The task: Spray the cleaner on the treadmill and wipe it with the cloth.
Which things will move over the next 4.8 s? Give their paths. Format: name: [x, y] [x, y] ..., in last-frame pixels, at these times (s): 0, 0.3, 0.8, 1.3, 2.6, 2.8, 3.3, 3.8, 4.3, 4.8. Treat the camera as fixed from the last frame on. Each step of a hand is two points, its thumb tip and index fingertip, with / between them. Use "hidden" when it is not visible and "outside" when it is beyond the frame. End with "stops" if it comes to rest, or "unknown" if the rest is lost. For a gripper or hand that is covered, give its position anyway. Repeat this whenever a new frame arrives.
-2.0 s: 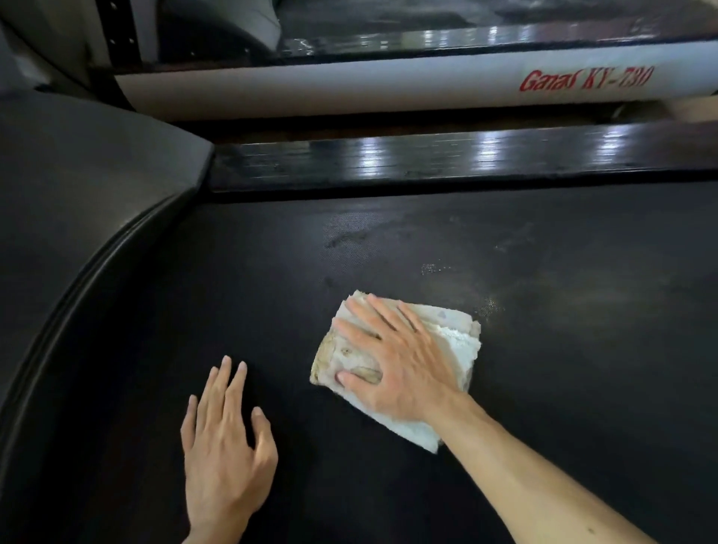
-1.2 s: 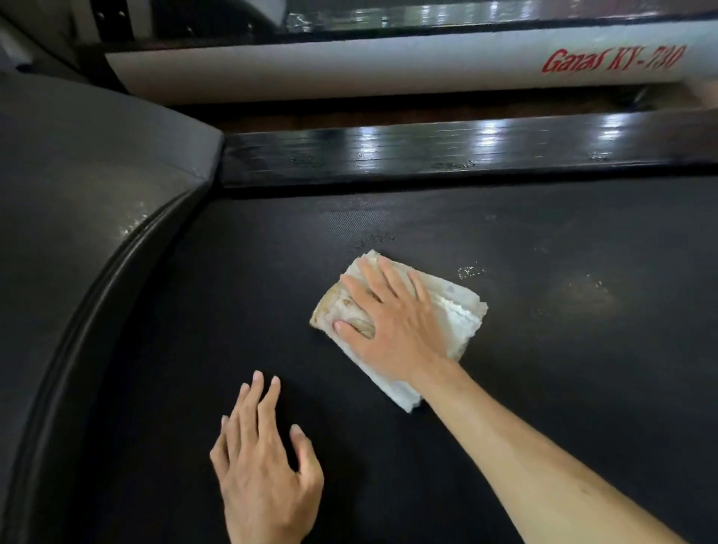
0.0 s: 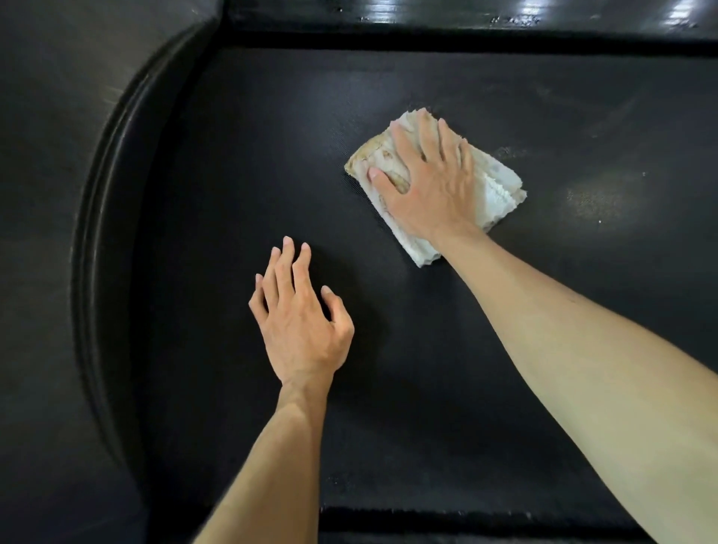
stained white cloth: [433, 185] [441, 217] [408, 195] [391, 170] [382, 124] [403, 175] [351, 115] [364, 133] [299, 167] [279, 99]
right hand: [377, 171]/[399, 127] [387, 225]/[386, 174] [355, 202]/[355, 156] [338, 176]/[342, 129] [322, 118]/[336, 83] [351, 184]/[351, 145] [291, 107]/[304, 71] [306, 133]/[312, 96] [245, 189]/[231, 145] [213, 102]/[214, 58]

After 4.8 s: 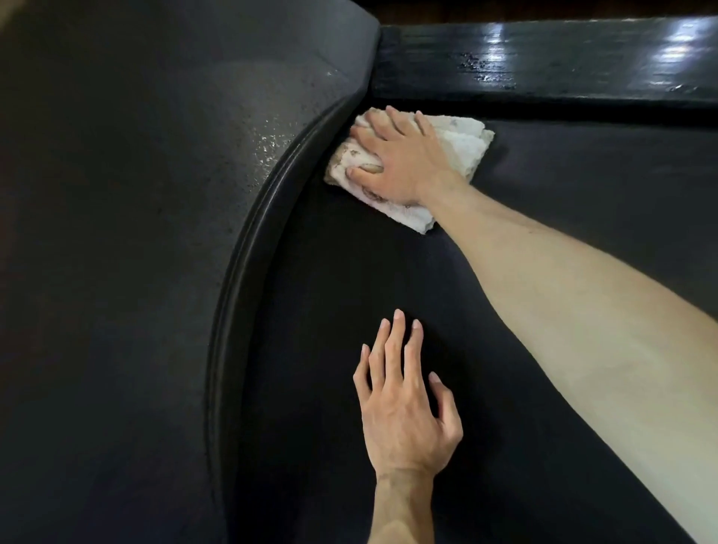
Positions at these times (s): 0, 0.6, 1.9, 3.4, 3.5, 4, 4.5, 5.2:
stained white cloth: [409, 165] [413, 178] [555, 194] [525, 302] [529, 283] [586, 208] outside outside
left hand: [434, 378]/[415, 326] [434, 377]/[415, 325] [431, 376]/[412, 326] [430, 377]/[412, 326] [429, 376]/[412, 326] [431, 378]/[415, 328] [449, 379]/[422, 325] [610, 281]/[595, 221]
right hand: [349, 167]/[355, 125] [358, 188]/[356, 141] [493, 182]/[510, 144] [468, 321]/[453, 268] [477, 310]/[457, 260] [524, 196]/[540, 154] outside outside

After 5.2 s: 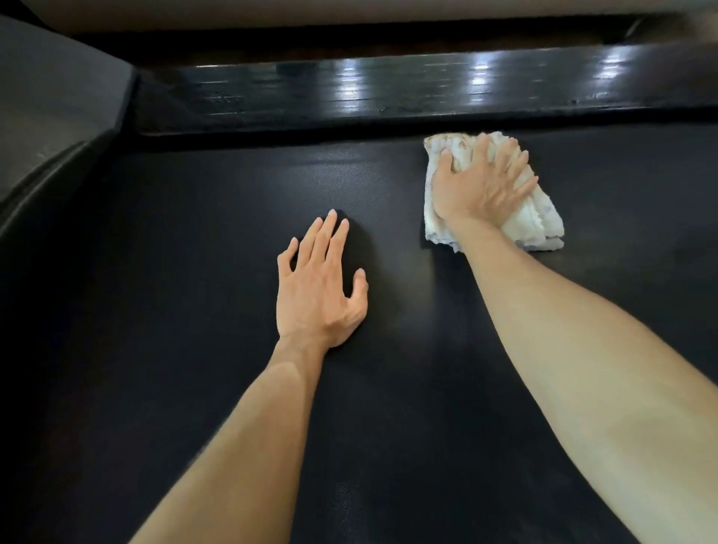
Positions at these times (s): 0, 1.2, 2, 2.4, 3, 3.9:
stained white cloth: [488, 193] [486, 231] [474, 189] [485, 198] [492, 202] [486, 227]
right hand: [450, 155]/[486, 141] [441, 204]/[457, 183] [426, 167]/[440, 141] [443, 161]/[472, 143] [446, 170]/[471, 148] [437, 208]/[449, 174]

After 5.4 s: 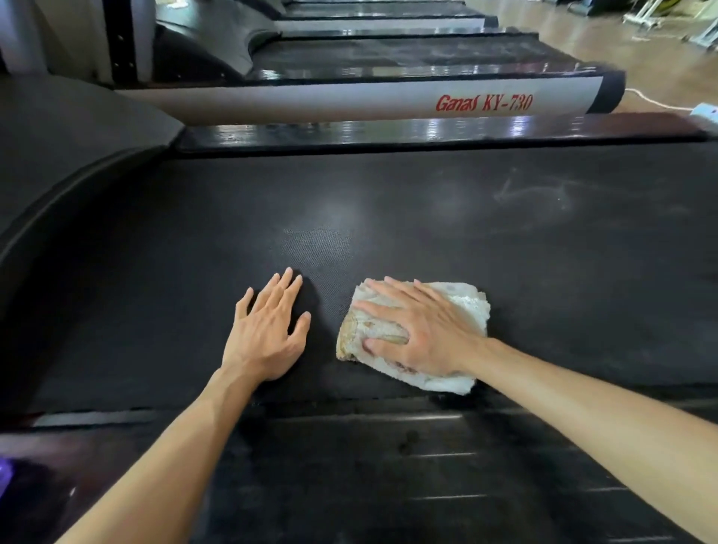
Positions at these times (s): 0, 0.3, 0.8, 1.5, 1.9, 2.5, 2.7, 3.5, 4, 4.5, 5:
stained white cloth: [415, 333] [376, 347] [468, 325] [576, 328] [492, 343] [476, 354] [540, 348] [550, 303] [544, 310] [533, 291] [511, 287]
left hand: [304, 313]/[297, 273] [305, 312]/[297, 274] [303, 313]/[296, 274] [388, 301]/[383, 264] [400, 297]/[391, 260] [391, 294]/[391, 261] [392, 294]/[392, 261] [396, 293]/[392, 263] [399, 249]/[388, 222] [386, 247]/[387, 221] [386, 247]/[386, 221]
right hand: [367, 339]/[357, 300] [330, 366]/[318, 324] [421, 327]/[412, 286] [520, 311]/[520, 279] [447, 342]/[442, 296] [433, 381]/[410, 337] [503, 372]/[473, 325] [504, 296]/[494, 269] [501, 301]/[489, 272] [489, 277]/[483, 257] [472, 282]/[460, 262]

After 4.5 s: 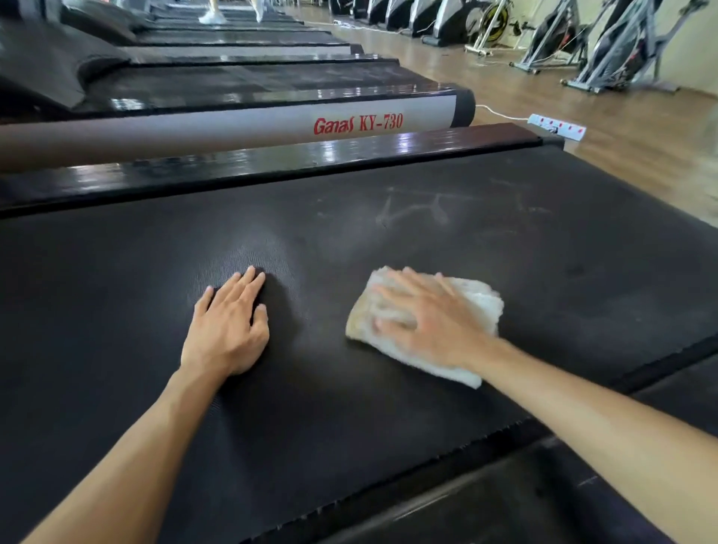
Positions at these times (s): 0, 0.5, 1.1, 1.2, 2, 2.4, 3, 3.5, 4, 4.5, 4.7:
stained white cloth: [426, 323] [403, 324] [387, 308] [411, 287] [371, 238] [363, 231] [368, 209] [341, 210] [316, 209] [322, 213] [337, 222]
left hand: [258, 302]/[257, 269] [258, 302]/[255, 269] [258, 303]/[250, 266] [260, 305]/[253, 270] [249, 239]/[240, 213] stops
right hand: [379, 318]/[371, 293] [360, 329]/[347, 304] [341, 309]/[333, 284] [368, 281]/[363, 262] [327, 219]/[342, 211] [324, 215]/[334, 210] [330, 194]/[343, 191] [306, 203]/[310, 198] [281, 205]/[282, 203] [285, 207]/[288, 198] [299, 214]/[303, 202]

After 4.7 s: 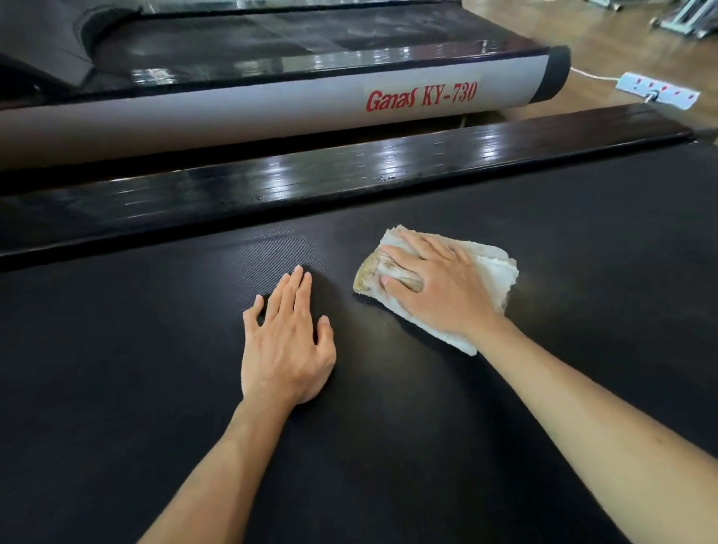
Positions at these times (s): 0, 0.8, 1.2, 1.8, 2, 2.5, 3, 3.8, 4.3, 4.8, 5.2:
stained white cloth: [438, 285] [523, 462] outside outside outside outside outside outside outside outside outside
left hand: [323, 315]/[303, 271] [401, 453]/[388, 389] outside/[445, 472] outside/[539, 491] [618, 543]/[571, 461] outside/[588, 462] outside/[589, 465] outside/[596, 461] outside/[669, 408] outside/[653, 392] outside/[646, 392]
right hand: [387, 276]/[384, 246] [458, 464]/[446, 393] outside/[541, 462] outside outside outside outside outside outside outside outside

